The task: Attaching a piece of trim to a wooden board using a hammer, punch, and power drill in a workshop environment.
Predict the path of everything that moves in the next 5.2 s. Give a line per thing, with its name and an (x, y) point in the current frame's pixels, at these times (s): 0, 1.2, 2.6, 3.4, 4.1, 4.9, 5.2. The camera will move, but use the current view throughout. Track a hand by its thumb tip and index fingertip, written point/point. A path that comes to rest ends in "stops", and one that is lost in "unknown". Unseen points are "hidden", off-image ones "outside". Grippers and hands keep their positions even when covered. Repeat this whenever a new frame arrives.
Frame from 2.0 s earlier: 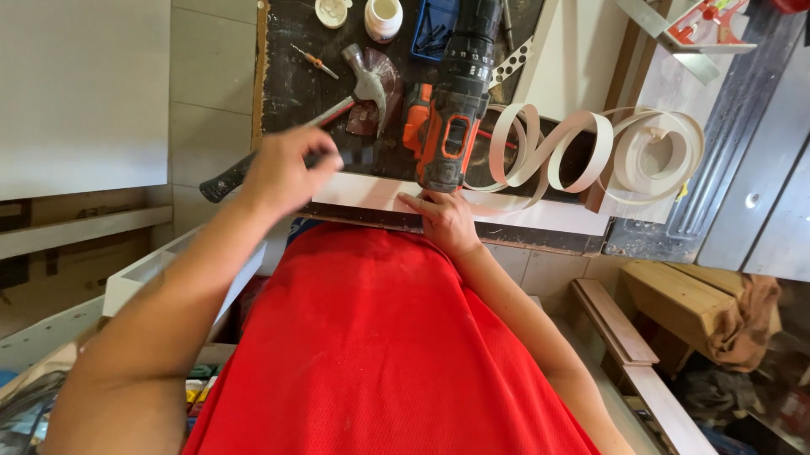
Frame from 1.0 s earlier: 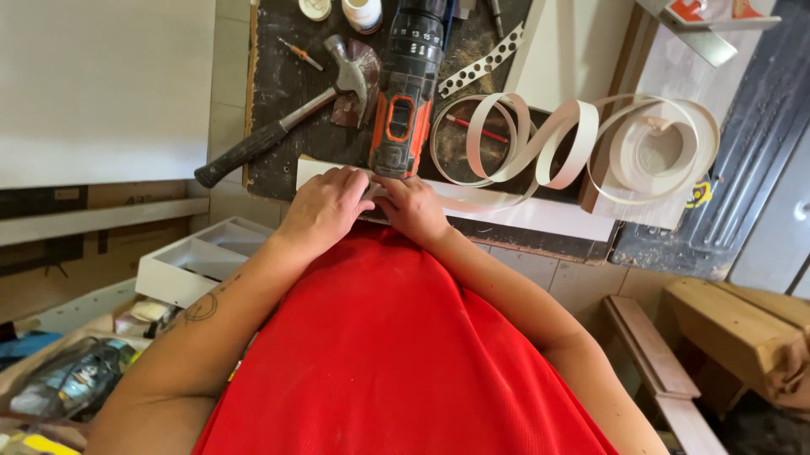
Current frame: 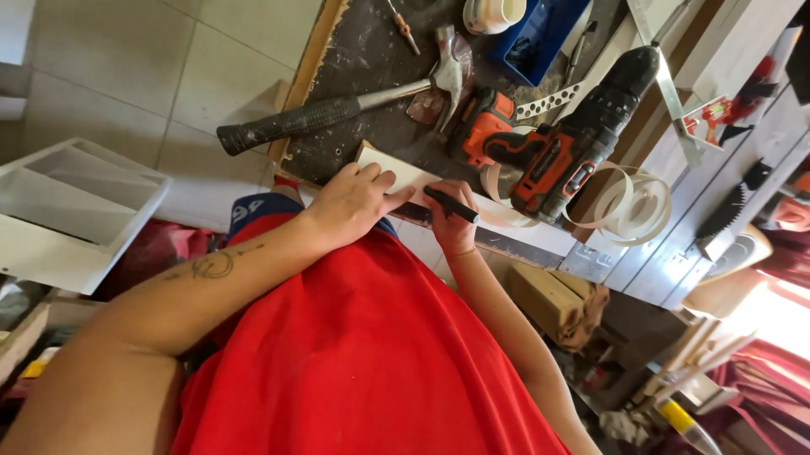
claw hammer with black grip: (361, 102) (361, 99) (343, 288) (327, 240) (339, 236) stops
black metal punch: (451, 203) (440, 200) (417, 187) (406, 188) (447, 187) (457, 183) (451, 190)
left hand: (390, 206)/(408, 191) (367, 146)/(372, 140) (355, 347)/(342, 338) (349, 295)/(326, 308) (353, 272)/(325, 284) (348, 272)/(317, 270) (347, 272)/(318, 271)
right hand: (425, 193)/(432, 186) (427, 194)/(431, 184) (419, 187)/(419, 177) (404, 187)/(407, 176) (424, 188)/(430, 181) (433, 186)/(437, 179) (427, 189)/(433, 183)

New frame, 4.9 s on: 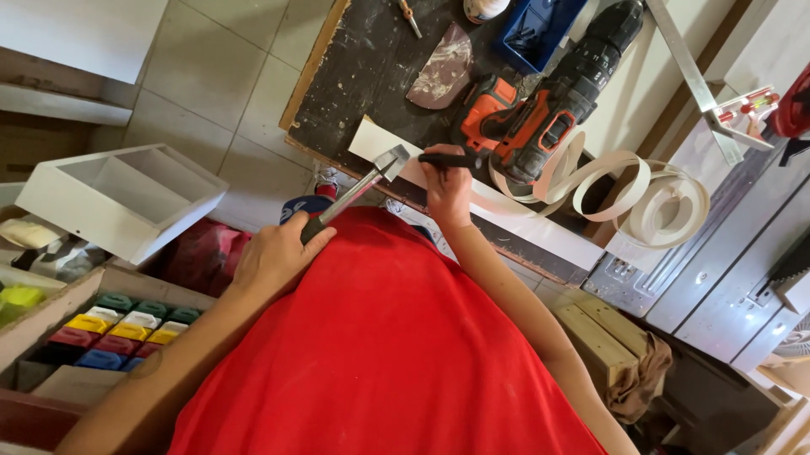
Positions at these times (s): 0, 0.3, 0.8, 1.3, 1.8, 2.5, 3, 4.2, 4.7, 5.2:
claw hammer with black grip: (335, 209) (338, 205) (341, 215) (340, 213) (338, 213) (353, 239) (346, 216) (380, 141) (383, 135) (350, 156)
black metal punch: (449, 159) (443, 166) (452, 164) (439, 177) (426, 175) (416, 174) (408, 173) (431, 175) (422, 174) (412, 171)
left hand: (331, 233)/(307, 234) (330, 233)/(308, 234) (329, 240)/(307, 238) (331, 236)/(311, 231) (331, 235)/(309, 234) (351, 271)/(319, 272) (358, 254)/(325, 241) (378, 182)/(371, 171) (382, 177)/(369, 168) (346, 200)/(331, 193)
right hand: (425, 160)/(429, 153) (420, 165)/(425, 157) (429, 162)/(432, 154) (420, 174)/(424, 165) (417, 172)/(420, 164) (420, 173)/(417, 163) (411, 174)/(414, 163) (410, 168)/(413, 160) (404, 167)/(408, 159) (406, 163)/(406, 157)

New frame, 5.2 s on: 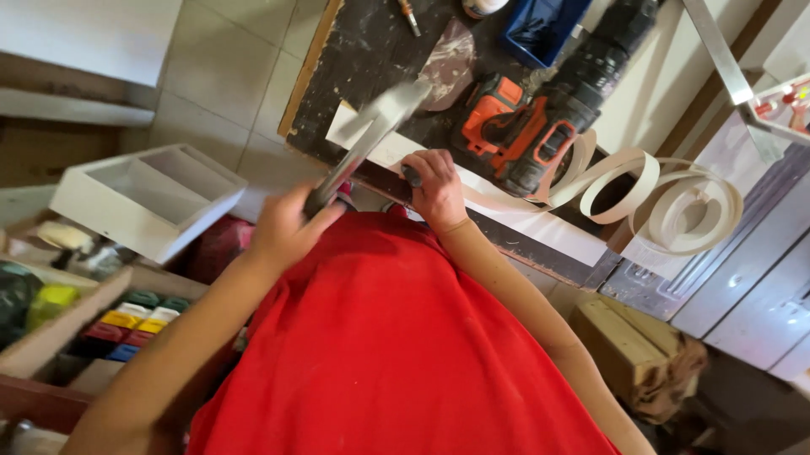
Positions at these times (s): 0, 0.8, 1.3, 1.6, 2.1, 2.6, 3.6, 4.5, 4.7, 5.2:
claw hammer with black grip: (346, 164) (327, 241) (374, 136) (378, 134) (378, 127) (376, 127) (341, 240) (383, 131) (391, 135) (385, 131)
black metal punch: (411, 176) (410, 173) (408, 171) (432, 168) (431, 174) (418, 170) hidden (419, 174) (443, 176) (436, 186)
left hand: (341, 209)/(327, 201) (320, 270)/(292, 271) (374, 168)/(367, 176) (376, 166)/(361, 171) (374, 160)/(361, 165) (374, 156)/(358, 164) (330, 274)/(308, 269) (377, 165)/(368, 175) (381, 170)/(362, 175) (377, 164)/(357, 175)
right hand: (405, 168)/(405, 162) (407, 168)/(400, 160) (401, 162)/(398, 159) (407, 162)/(411, 156) (408, 167)/(414, 158) (402, 165)/(409, 155) (415, 164)/(409, 157) (412, 167)/(412, 158) (423, 169)/(426, 161) (411, 176)/(418, 169)

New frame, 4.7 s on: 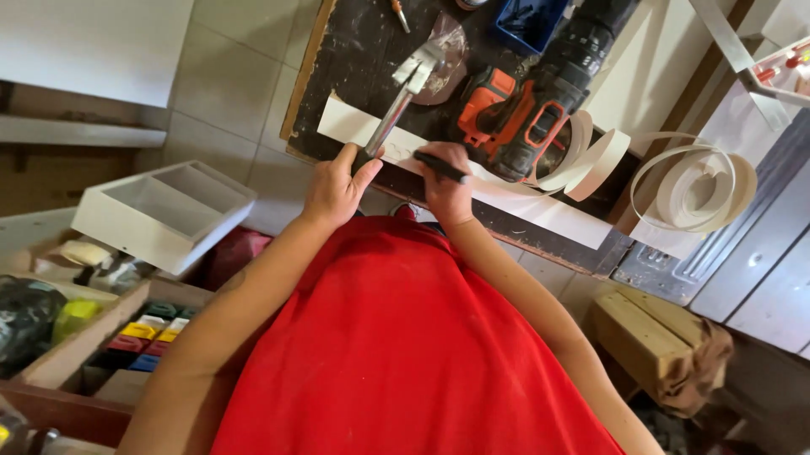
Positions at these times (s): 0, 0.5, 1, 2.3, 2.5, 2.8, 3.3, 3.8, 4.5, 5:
claw hammer with black grip: (385, 126) (380, 124) (367, 125) (388, 124) stops
black metal punch: (440, 166) (434, 176) (420, 167) (436, 171) (446, 177) (441, 177) (431, 174) stops

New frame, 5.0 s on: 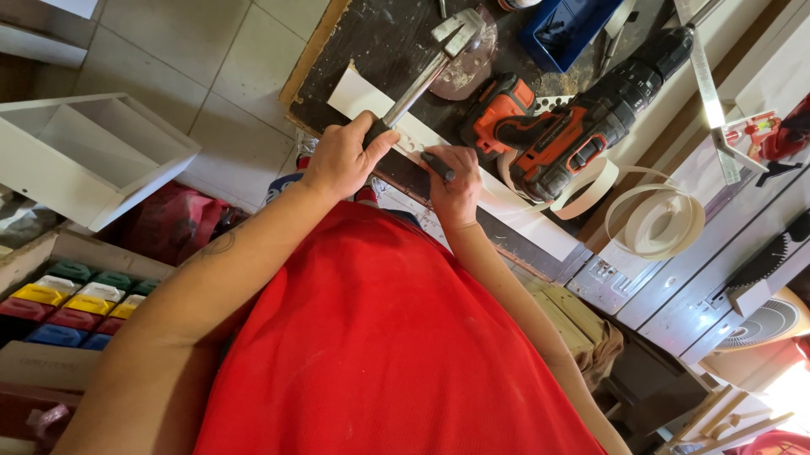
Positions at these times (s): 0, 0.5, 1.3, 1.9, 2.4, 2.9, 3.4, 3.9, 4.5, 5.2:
claw hammer with black grip: (401, 106) (350, 200) (336, 198) (380, 69) (386, 56) stops
black metal punch: (437, 164) (430, 164) (420, 163) (455, 158) (452, 163) (395, 100) (407, 129) (424, 173) (450, 166) (407, 191)
small drill bit with brass collar: (442, 8) (442, 8) (442, 8) (442, 8) (442, 8) (442, 8) (442, 8) (442, 8) (454, 2) (352, 150)
left hand: (394, 135)/(374, 142) (328, 236)/(302, 223) (327, 234)/(300, 218) (370, 85)/(341, 68) (408, 121)/(401, 64) (400, 84)/(392, 92) (395, 106)/(390, 116) (402, 94)/(390, 91) (454, 7)/outside (349, 126)/(342, 131)
right hand: (420, 158)/(428, 150) (429, 155)/(432, 158) (422, 157)/(420, 148) (438, 156)/(440, 151) (438, 159)/(437, 153) (434, 166)/(446, 158) (433, 159)/(456, 136) (437, 144)/(442, 131) (465, 135)/(456, 114) (389, 198)/(375, 162)

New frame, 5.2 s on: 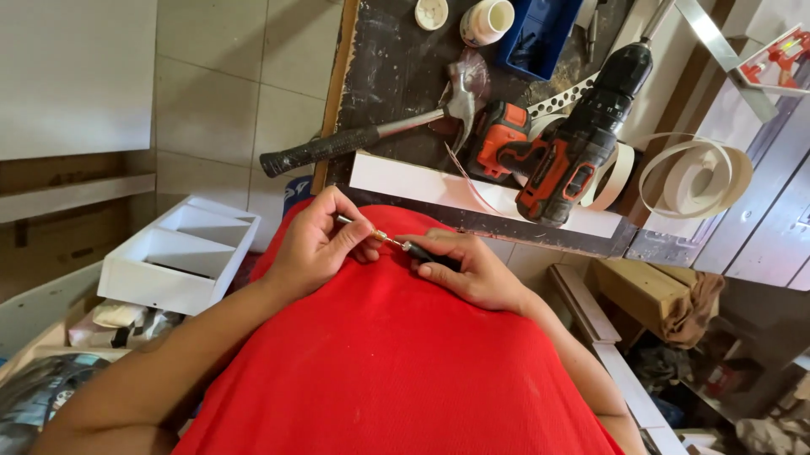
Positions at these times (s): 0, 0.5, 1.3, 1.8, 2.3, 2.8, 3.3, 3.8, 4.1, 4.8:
black metal punch: (430, 257) (436, 262) (435, 266) (431, 265) (445, 257) (446, 257) (446, 258) (453, 258) (461, 254) (451, 257)
small drill bit with brass collar: (377, 235) (387, 248) (400, 262) (402, 258) (405, 249) (406, 251) (405, 239) (406, 227) (404, 199) (395, 247)
left hand: (368, 223)/(365, 225) (391, 251)/(396, 249) (393, 261)/(392, 266) (405, 262)/(393, 268) (402, 249)/(382, 254) (406, 253)/(386, 257) (422, 251)/(408, 254) (433, 246)/(413, 235) (418, 210)/(405, 244) (408, 254)/(406, 246)
right hand: (417, 268)/(397, 240) (426, 272)/(407, 243) (430, 275)/(408, 249) (427, 277)/(411, 249) (435, 268)/(414, 247) (438, 266)/(416, 252) (435, 269)/(415, 255) (440, 268)/(420, 253) (451, 261)/(426, 250) (440, 266)/(418, 254)

